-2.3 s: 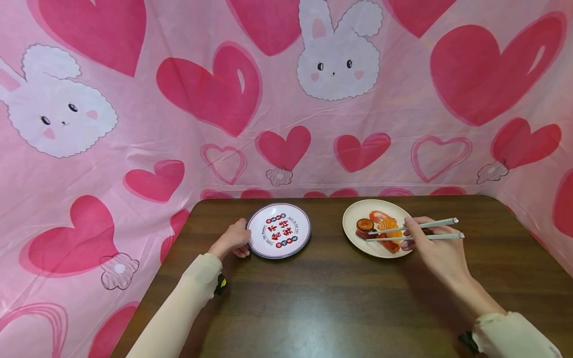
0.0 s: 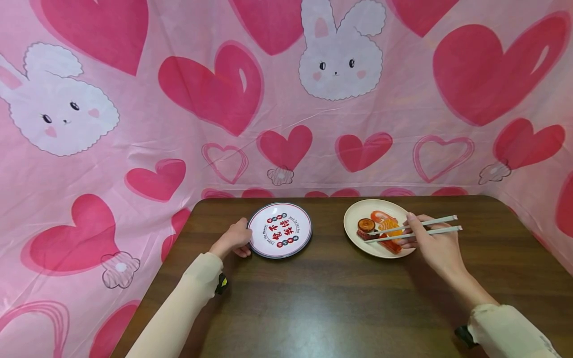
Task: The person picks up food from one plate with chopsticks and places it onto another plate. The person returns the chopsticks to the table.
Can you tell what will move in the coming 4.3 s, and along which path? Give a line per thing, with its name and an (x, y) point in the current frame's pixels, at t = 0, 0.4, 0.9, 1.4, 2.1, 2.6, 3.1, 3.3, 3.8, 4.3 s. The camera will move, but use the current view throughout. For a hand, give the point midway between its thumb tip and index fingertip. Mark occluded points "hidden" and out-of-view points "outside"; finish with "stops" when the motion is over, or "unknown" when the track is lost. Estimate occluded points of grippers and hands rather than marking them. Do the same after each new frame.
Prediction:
dark red curved octopus piece: (365, 236) (365, 236) (365, 236) (365, 236) (363, 238) (363, 239) (362, 237) (361, 236) (359, 233) (354, 232)

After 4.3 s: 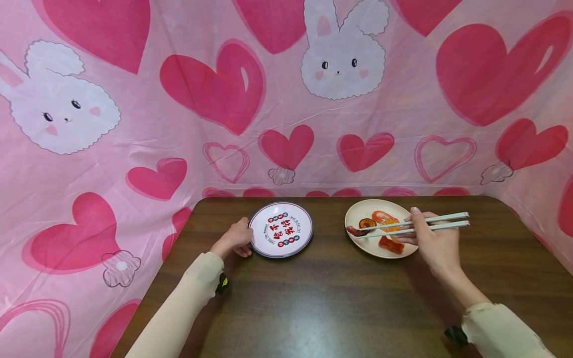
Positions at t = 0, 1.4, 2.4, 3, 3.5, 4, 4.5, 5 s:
pair of pale chopsticks: (415, 226) (391, 220) (374, 218) (365, 219) (352, 217) (343, 217) (335, 216) (328, 218)
dark red curved octopus piece: (355, 232) (336, 228) (322, 227) (313, 228) (305, 229) (298, 229) (293, 230) (288, 231)
right hand: (411, 214) (390, 207) (376, 206) (365, 205) (353, 205) (341, 204) (334, 205) (327, 206)

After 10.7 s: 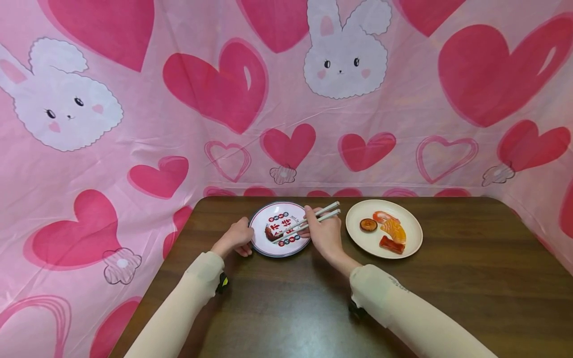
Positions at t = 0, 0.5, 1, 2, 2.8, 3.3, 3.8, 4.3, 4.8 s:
pair of pale chopsticks: (307, 224) (311, 222) (315, 218) (324, 218) (323, 220) (327, 222) (329, 222) (332, 223) (337, 226)
right hand: (305, 213) (308, 211) (310, 210) (318, 210) (318, 212) (322, 214) (325, 214) (329, 214) (333, 216)

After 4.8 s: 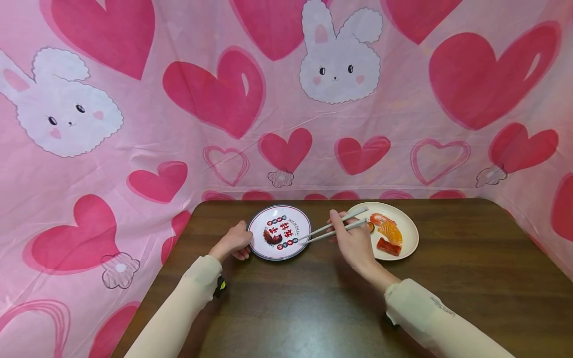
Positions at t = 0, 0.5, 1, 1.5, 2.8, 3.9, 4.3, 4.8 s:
pair of pale chopsticks: (334, 228) (342, 230) (348, 233) (356, 236) (381, 243) (402, 244) (413, 245) (429, 247)
right hand: (330, 218) (338, 221) (346, 224) (354, 227) (379, 228) (400, 234) (412, 235) (427, 236)

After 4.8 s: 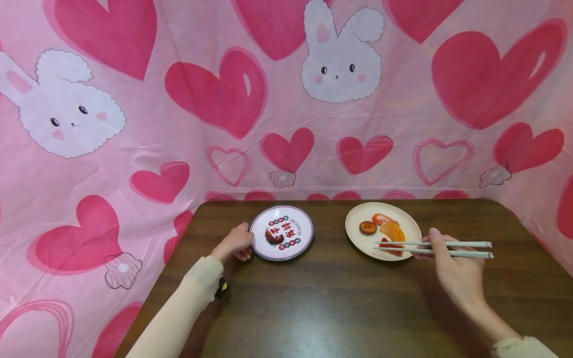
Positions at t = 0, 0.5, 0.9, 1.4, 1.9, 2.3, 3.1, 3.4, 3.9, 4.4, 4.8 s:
pair of pale chopsticks: (432, 248) (440, 251) (442, 251) (444, 253) stops
right hand: (430, 236) (438, 240) (441, 240) (442, 241) (442, 242) stops

